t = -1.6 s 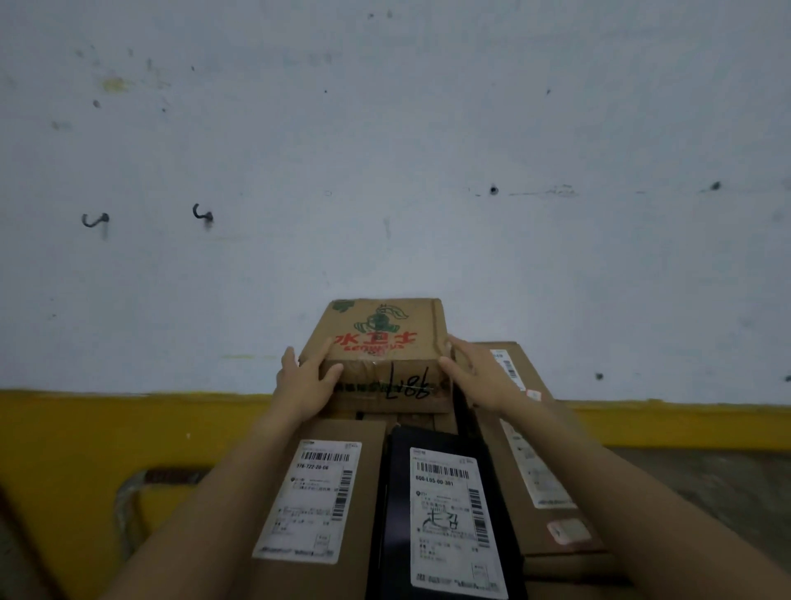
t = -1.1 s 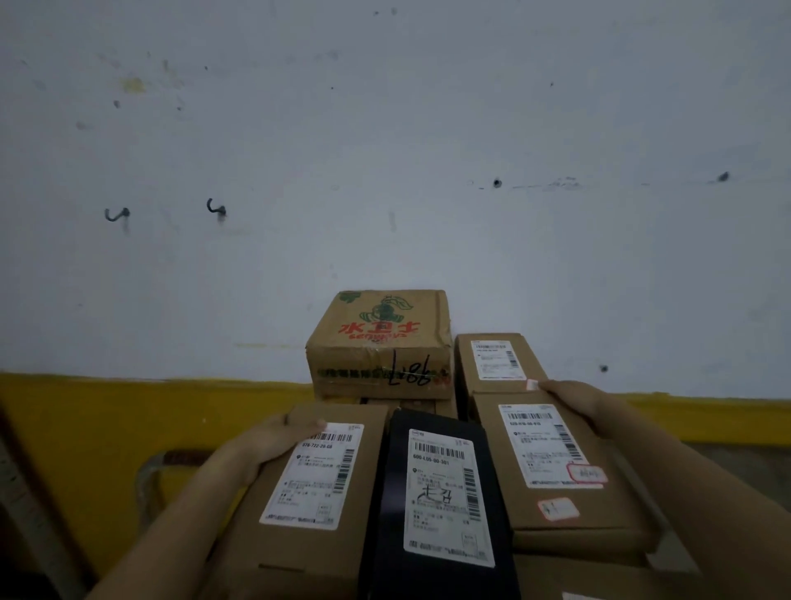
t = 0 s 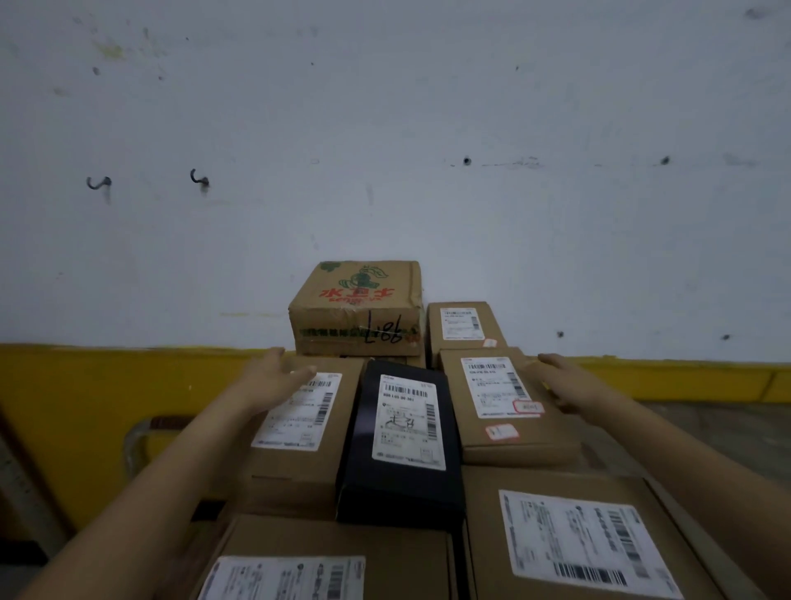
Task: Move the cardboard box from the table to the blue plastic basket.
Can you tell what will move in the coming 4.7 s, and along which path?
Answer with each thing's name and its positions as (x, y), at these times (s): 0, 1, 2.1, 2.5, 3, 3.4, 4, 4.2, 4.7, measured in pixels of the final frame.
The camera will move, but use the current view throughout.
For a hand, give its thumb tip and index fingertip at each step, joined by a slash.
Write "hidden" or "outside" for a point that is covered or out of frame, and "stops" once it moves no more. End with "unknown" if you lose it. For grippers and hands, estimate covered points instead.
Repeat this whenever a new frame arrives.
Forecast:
flat cardboard box with red-stamped label: (328, 563) (328, 563) (333, 546) (341, 550) (335, 553) (334, 553) (328, 565) (326, 585) (331, 593)
wide flat cardboard box with white label: (581, 538) (581, 538) (581, 538) (581, 538) (581, 538) (572, 521) (568, 524) (577, 534) (574, 550)
left hand: (315, 364)/(286, 347) (278, 452)/(259, 425) (285, 585)/(248, 502) outside outside/(202, 599) outside/(200, 599) outside outside/(193, 580) (254, 499)/(225, 439)
right hand: (522, 359)/(532, 353) (517, 413)/(526, 390) (506, 533)/(524, 461) outside outside (665, 582)/(694, 524) (636, 561)/(658, 519) (634, 526)/(656, 480) (510, 438)/(523, 395)

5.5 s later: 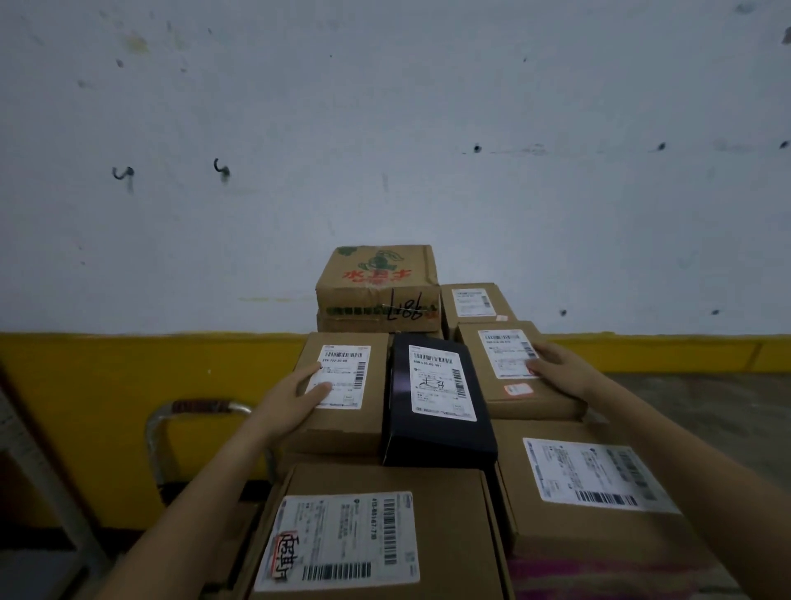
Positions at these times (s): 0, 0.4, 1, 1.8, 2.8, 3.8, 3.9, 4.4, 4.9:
black box with white label: (439, 398) (439, 398) (439, 398) (439, 398) (440, 398) (442, 378) (440, 383) (435, 368) (433, 365)
left hand: (331, 378)/(322, 356) (332, 376)/(323, 354) (333, 371)/(323, 352) (355, 293)/(347, 275) (454, 473)/(460, 398) (454, 432)/(462, 371) (452, 433)/(460, 374) (441, 430)/(449, 372) (442, 426)/(447, 369)
right hand: (524, 359)/(526, 341) (524, 356)/(525, 338) (523, 357)/(524, 340) (420, 302)/(420, 276) (429, 339)/(423, 331) (425, 312)/(419, 312) (425, 318)/(420, 317) (471, 299)/(471, 291) (519, 334)/(524, 333)

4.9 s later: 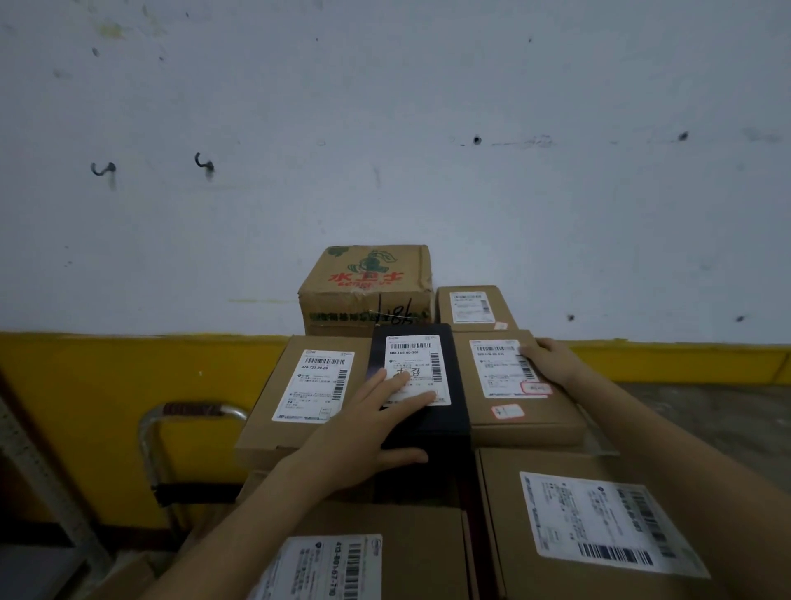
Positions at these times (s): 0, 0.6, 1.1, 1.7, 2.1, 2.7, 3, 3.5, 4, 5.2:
flat cardboard box with red-stamped label: (358, 557) (358, 557) (358, 557) (358, 557) (343, 575) (347, 550) (344, 560) (340, 563) (334, 566) (352, 584)
left hand: (424, 455)/(433, 388) (305, 413)/(298, 380) (318, 416)/(308, 384) (366, 526)/(365, 432) outside outside/(336, 575) outside/(336, 575) outside/(491, 566) (462, 571)/(447, 485) (409, 426)/(398, 370)
right hand: (519, 346)/(525, 343) (532, 366)/(541, 354) (527, 368)/(545, 354) (535, 370)/(552, 338) outside/(410, 517) outside/(376, 578) outside/(446, 509) (665, 527)/(687, 483) (650, 520)/(666, 470) (625, 491)/(638, 445)

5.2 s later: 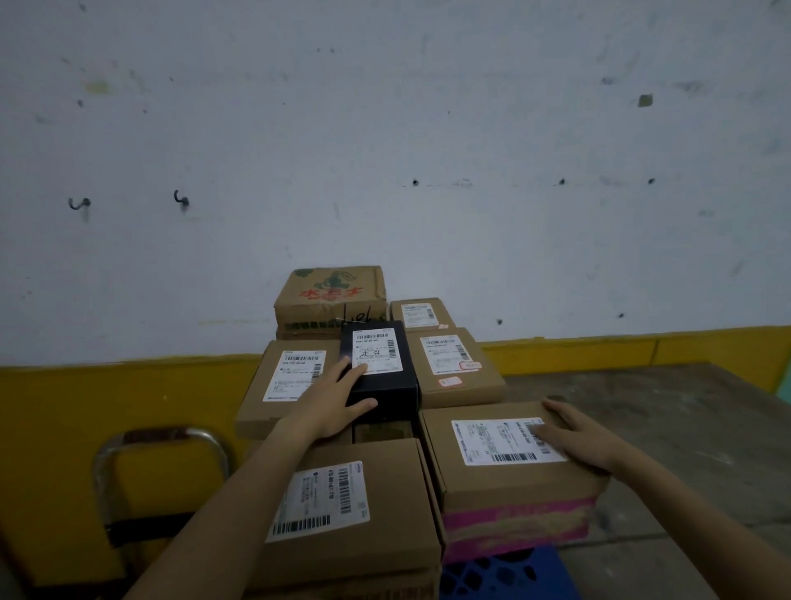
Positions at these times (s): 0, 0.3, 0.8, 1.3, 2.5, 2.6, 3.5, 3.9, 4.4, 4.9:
flat cardboard box with red-stamped label: (346, 507) (346, 507) (346, 507) (346, 507) (346, 507) (346, 507) (331, 509) stops
left hand: (375, 397)/(364, 359) (375, 397)/(363, 359) (376, 394)/(364, 357) (377, 395)/(360, 355) (271, 412)/(254, 389) (271, 411)/(254, 389) (333, 517)/(332, 470) (331, 511)/(334, 468) (331, 509)/(336, 463) (333, 512)/(335, 470)
right hand: (528, 424)/(539, 396) (485, 386)/(492, 352) (476, 383)/(476, 357) (553, 429)/(550, 401) (537, 432)/(540, 400) (536, 432)/(539, 400) (361, 556)/(350, 492) (362, 555)/(358, 486) (363, 555)/(361, 482) (368, 553)/(366, 482)

